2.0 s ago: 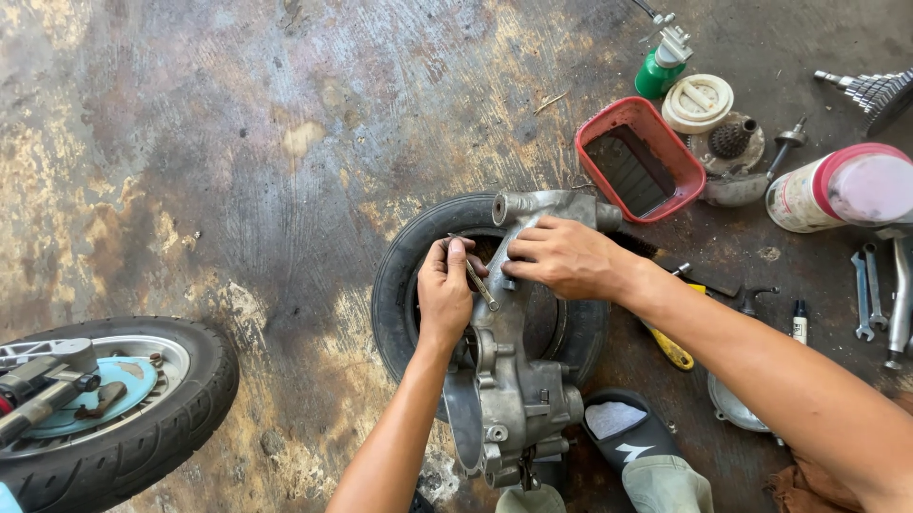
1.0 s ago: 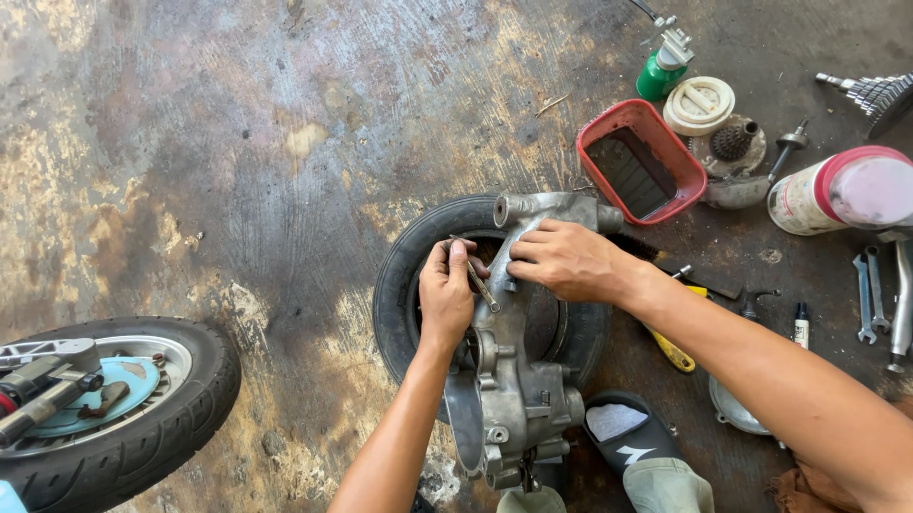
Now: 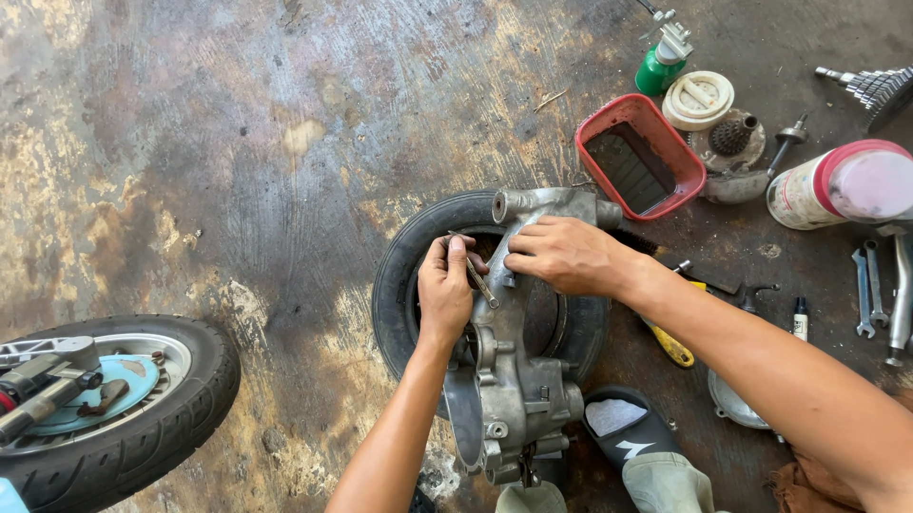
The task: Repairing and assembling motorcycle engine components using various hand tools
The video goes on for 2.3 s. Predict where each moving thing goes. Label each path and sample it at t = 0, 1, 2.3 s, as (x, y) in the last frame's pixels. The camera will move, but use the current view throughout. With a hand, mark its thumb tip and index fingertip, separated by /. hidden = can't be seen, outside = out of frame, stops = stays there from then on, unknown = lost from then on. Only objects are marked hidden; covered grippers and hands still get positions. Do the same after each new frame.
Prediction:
right hand: (530, 250)/(515, 261) (535, 250)/(514, 265) (525, 273)/(519, 265)

